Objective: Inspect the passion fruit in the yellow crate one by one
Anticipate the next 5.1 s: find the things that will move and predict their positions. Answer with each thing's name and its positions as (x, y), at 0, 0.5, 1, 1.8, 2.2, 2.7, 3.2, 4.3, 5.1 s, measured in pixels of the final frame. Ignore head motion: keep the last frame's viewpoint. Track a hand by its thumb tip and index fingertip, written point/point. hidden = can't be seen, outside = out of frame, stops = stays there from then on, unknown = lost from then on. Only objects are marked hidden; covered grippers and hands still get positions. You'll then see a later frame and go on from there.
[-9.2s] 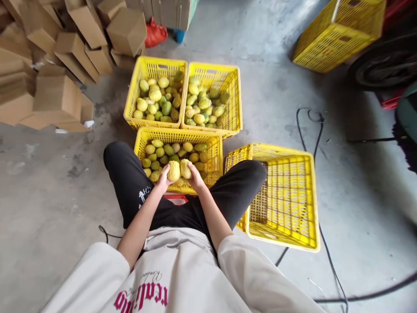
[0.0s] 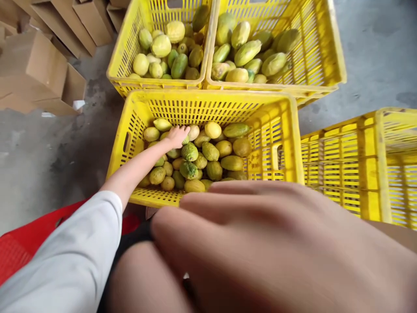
small yellow-green passion fruit: hidden (184, 138) (184, 133) (177, 132) (184, 141) (180, 141) (179, 143) (182, 146) (184, 145)
left hand: (178, 144)/(187, 130) (178, 143)/(187, 132) (186, 140)/(187, 131) (176, 110)/(180, 124) (191, 116)/(188, 131) (178, 125)/(187, 123) (180, 126)/(188, 125) (182, 129)/(188, 129) (187, 124)/(187, 131)

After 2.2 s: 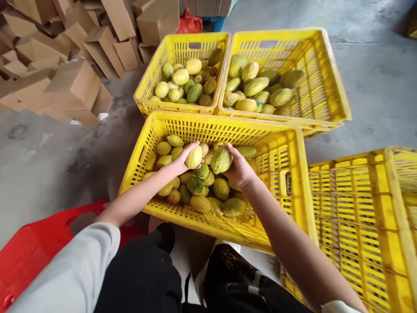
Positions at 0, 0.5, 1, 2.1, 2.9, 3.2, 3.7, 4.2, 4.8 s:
large bumpy yellow-green passion fruit: (222, 160) (221, 161) (217, 161) (215, 168) (219, 166) (224, 165) (221, 165) stops
left hand: (204, 136)/(200, 148) (190, 142)/(199, 141) (192, 143)/(200, 143) (193, 145)/(200, 146) (198, 142)/(198, 148) (192, 135)/(194, 142) (193, 140)/(200, 147) (189, 141)/(196, 142) (186, 144)/(191, 143)
right hand: (219, 136)/(217, 148) (223, 139)/(218, 150) (221, 143)/(215, 146) (215, 145)/(212, 151) (220, 140)/(215, 150) (226, 147)/(220, 150) (222, 148)/(216, 148) (221, 140)/(217, 149) (223, 145)/(218, 150)

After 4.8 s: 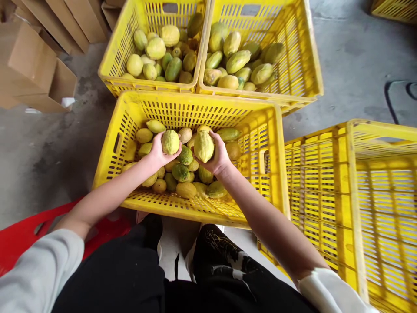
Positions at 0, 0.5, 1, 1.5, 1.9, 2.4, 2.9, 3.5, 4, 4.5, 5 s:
small yellow-green passion fruit: (170, 142) (173, 143) (175, 143) (173, 142) (173, 144) (179, 148) (174, 142) (172, 143) (173, 144) (178, 146) (174, 145)
left hand: (167, 130)/(173, 128) (173, 122)/(179, 131) (175, 131)/(184, 129) (172, 122)/(177, 127) (173, 131)/(178, 130) (181, 128)/(182, 135) (174, 122)/(179, 127) (170, 128)/(177, 132) (171, 129)/(179, 132) (179, 128)/(182, 133) (172, 124)/(178, 131)

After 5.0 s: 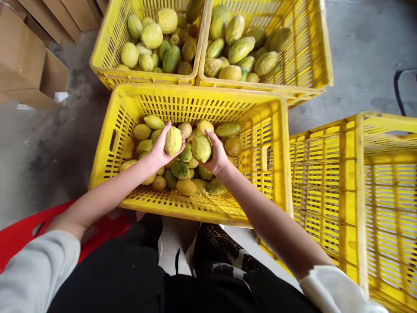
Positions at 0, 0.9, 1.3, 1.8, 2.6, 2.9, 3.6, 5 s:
left hand: (171, 119)/(177, 126) (172, 119)/(173, 130) (174, 124)/(178, 133) (176, 126)/(177, 132) (175, 124)/(178, 131) (168, 126)/(173, 128) (171, 120)/(179, 129) (172, 123)/(178, 129)
right hand: (200, 120)/(197, 134) (199, 120)/(195, 133) (200, 127)/(193, 133) (197, 125)/(195, 133) (198, 128)/(197, 138) (199, 126)/(198, 137) (198, 129)/(194, 138) (200, 125)/(195, 135)

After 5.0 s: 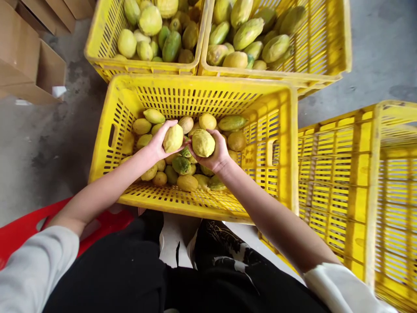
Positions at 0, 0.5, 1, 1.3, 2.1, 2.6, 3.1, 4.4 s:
left hand: (172, 117)/(178, 124) (174, 120)/(182, 126) (175, 120)/(180, 125) (173, 128)/(180, 125) unknown
right hand: (201, 119)/(196, 129) (199, 116)/(194, 125) (200, 119)/(196, 126) (200, 121)/(194, 126) (196, 123)/(190, 128) (192, 120)/(187, 130) (195, 126)/(187, 129) (196, 117)/(193, 128)

